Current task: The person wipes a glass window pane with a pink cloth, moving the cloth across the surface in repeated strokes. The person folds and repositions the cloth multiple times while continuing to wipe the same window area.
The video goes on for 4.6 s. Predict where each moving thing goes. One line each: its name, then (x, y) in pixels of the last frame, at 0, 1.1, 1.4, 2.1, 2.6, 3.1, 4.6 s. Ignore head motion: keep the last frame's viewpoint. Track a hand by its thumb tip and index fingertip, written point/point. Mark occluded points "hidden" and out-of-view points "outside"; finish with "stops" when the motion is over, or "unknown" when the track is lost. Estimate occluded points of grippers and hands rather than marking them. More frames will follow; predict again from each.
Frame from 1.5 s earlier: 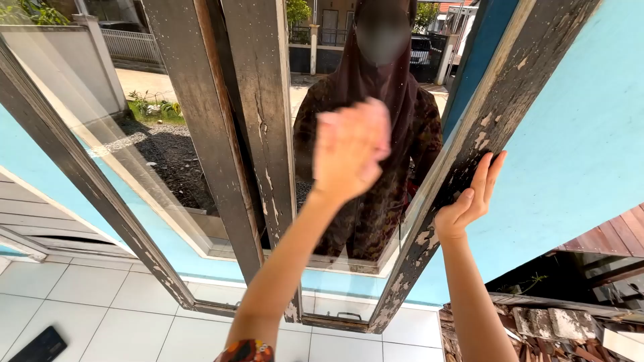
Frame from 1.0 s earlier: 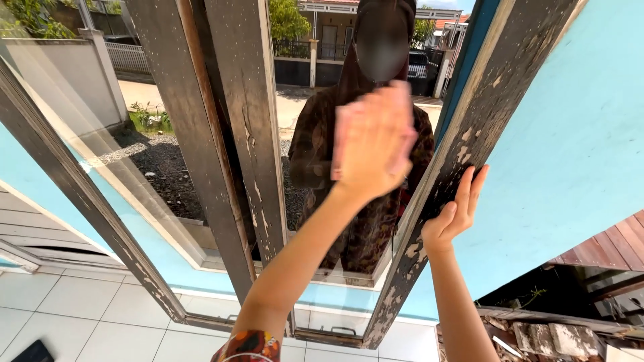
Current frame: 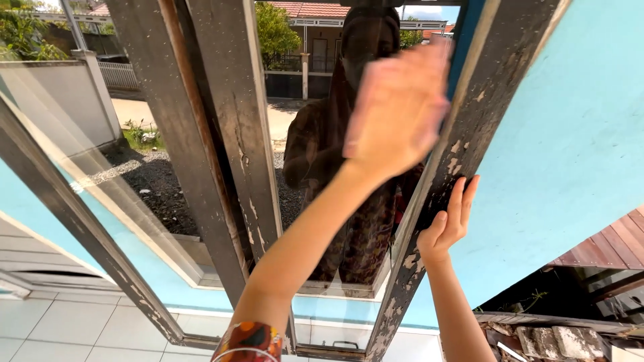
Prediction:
pink cloth: (399, 101) (408, 107) (303, 92) (379, 127) (354, 144) (321, 145) (383, 216)
left hand: (451, 96)/(455, 84) (451, 122)/(459, 70) (325, 108)/(317, 49) (416, 140)/(420, 92) (389, 149)/(391, 112) (341, 150)/(336, 122) (412, 224)/(415, 203)
right hand: (447, 212)/(460, 182) (444, 213)/(458, 185) (445, 213)/(459, 184) (442, 211)/(457, 183) (439, 208)/(458, 177) (449, 211)/(460, 177) (445, 207)/(455, 166)

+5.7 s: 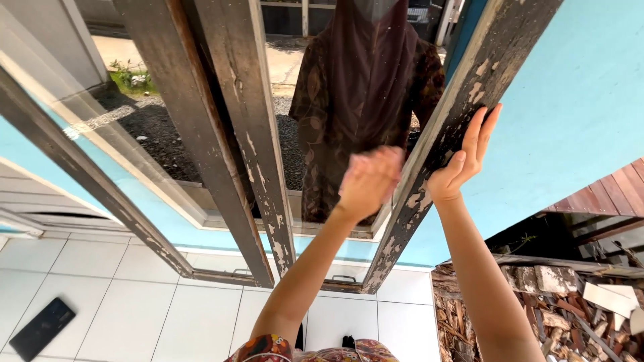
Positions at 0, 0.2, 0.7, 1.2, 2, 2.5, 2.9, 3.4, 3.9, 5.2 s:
pink cloth: (372, 173) (306, 149) (387, 152) (298, 107) (304, 76) (420, 79) (355, 25) outside outside outside
left hand: (390, 167)/(386, 151) (319, 152)/(306, 129) (415, 153)/(422, 126) (318, 113)/(303, 84) (316, 69)/(321, 35) (462, 81)/(485, 38) (374, 21)/outside (376, 17)/outside outside outside
right hand: (466, 153)/(482, 107) (472, 153)/(489, 106) (466, 160)/(482, 114) (469, 161)/(484, 116) (467, 165)/(481, 118) (465, 167)/(483, 123) (468, 169)/(484, 126) (462, 169)/(479, 133) (460, 169)/(477, 131) (454, 167)/(473, 132)

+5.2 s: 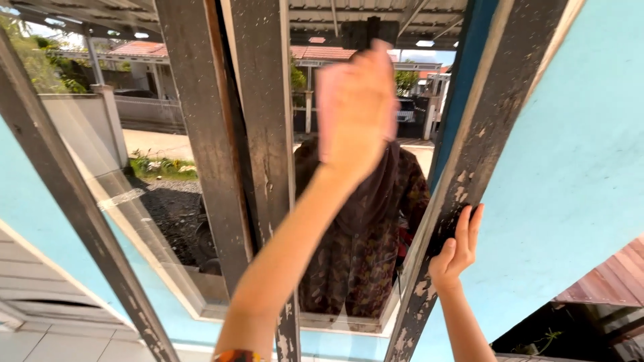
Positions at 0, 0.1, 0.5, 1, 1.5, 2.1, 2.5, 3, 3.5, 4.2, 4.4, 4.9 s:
pink cloth: (355, 103) (403, 117) (347, 113) (403, 144) (323, 132) (418, 151) (312, 136) (409, 216) (367, 292) (315, 317) (305, 317) (279, 309)
left hand: (372, 82)/(376, 56) (431, 104)/(450, 108) (354, 111)/(372, 73) (422, 132)/(435, 104) (339, 133)/(342, 103) (444, 161)/(463, 122) (331, 146)/(325, 109) (438, 220)/(444, 191) (348, 267)/(364, 248) (300, 319)/(308, 267) (295, 305)/(304, 283) (268, 288)/(281, 279)
right hand: (455, 238)/(466, 209) (454, 239)/(464, 209) (457, 239)/(467, 210) (456, 241)/(468, 209) (457, 241)/(468, 211) (457, 244)/(468, 214) (457, 243)/(467, 214) (475, 260)/(477, 221) (404, 276)/(388, 253) (330, 300)/(321, 293) (314, 303)/(314, 291) (295, 323)/(307, 311)

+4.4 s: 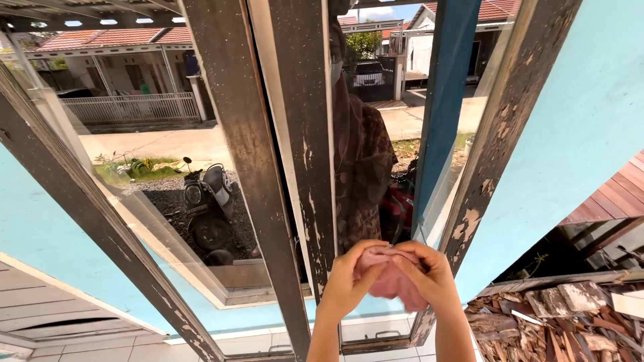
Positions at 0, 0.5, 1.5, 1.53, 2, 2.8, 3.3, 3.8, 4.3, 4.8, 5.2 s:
pink cloth: (392, 275) (368, 272) (420, 242) (424, 238) (503, 191) (466, 99) (391, 144) (408, 175) (420, 177) (437, 198) (440, 236)
left hand: (384, 265)/(388, 244) (359, 253)/(368, 243) (406, 224)/(410, 223) (412, 219)/(415, 218) (520, 208)/(520, 205) (346, 195)/(328, 179) (351, 200)/(342, 184) (383, 196)/(380, 183) (385, 184)/(383, 173) (413, 199)/(429, 184) (439, 211)/(464, 203)
right hand: (394, 261)/(391, 250) (382, 283)/(390, 270) (451, 231)/(457, 226) (456, 226)/(463, 224) (452, 231)/(460, 216) (432, 112)/(445, 78) (370, 166)/(356, 147) (412, 174)/(402, 165) (401, 168)/(391, 160) (451, 173)/(450, 172) (460, 200)/(452, 180)

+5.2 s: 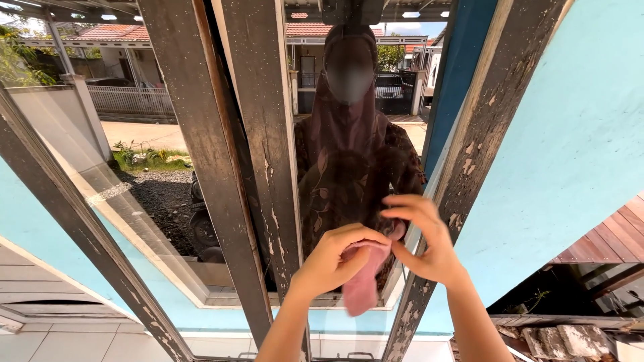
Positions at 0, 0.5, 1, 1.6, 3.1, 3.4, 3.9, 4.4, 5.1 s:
pink cloth: (364, 274) (353, 256) (353, 249) (429, 132) (397, 180) (382, 221) (383, 200) (367, 100) (342, 144)
left hand: (366, 248)/(389, 243) (363, 228)/(379, 223) (351, 219)/(360, 217) (399, 106)/(408, 103) (392, 197)/(394, 172) (375, 235)/(380, 214) (377, 216)/(381, 192) (360, 113)/(361, 73) (341, 165)/(335, 133)
right hand: (394, 238)/(384, 217) (381, 255)/(385, 236) (394, 235)/(388, 233) (483, 101)/(465, 101) (394, 196)/(404, 172) (385, 233)/(389, 212) (383, 213)/(387, 189) (369, 107)/(372, 70) (345, 161)/(346, 130)

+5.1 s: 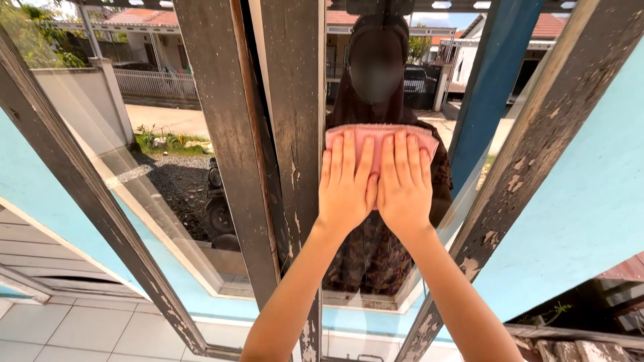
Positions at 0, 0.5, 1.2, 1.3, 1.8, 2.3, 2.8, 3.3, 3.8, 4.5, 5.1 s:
pink cloth: (379, 153) (358, 227) (364, 194) (367, 172) (376, 104) (368, 160) (353, 249) (354, 246) (378, 166) (417, 156) (404, 237)
left hand: (376, 175)/(372, 140) (356, 242)/(349, 218) (365, 212)/(358, 182) (368, 190)/(361, 156) (375, 121)/(369, 78) (367, 183)/(361, 151) (355, 261)/(348, 239) (362, 260)/(349, 237) (388, 183)/(374, 148) (420, 180)/(417, 142) (409, 257)/(406, 231)
right hand: (382, 171)/(386, 138) (360, 241)/(360, 217) (367, 210)/(363, 183) (370, 186)/(368, 156) (381, 118)/(384, 80) (367, 181)/(372, 149) (356, 262)/(353, 242) (364, 261)/(353, 241) (389, 179)/(380, 152) (421, 177)/(423, 148) (409, 252)/(407, 231)

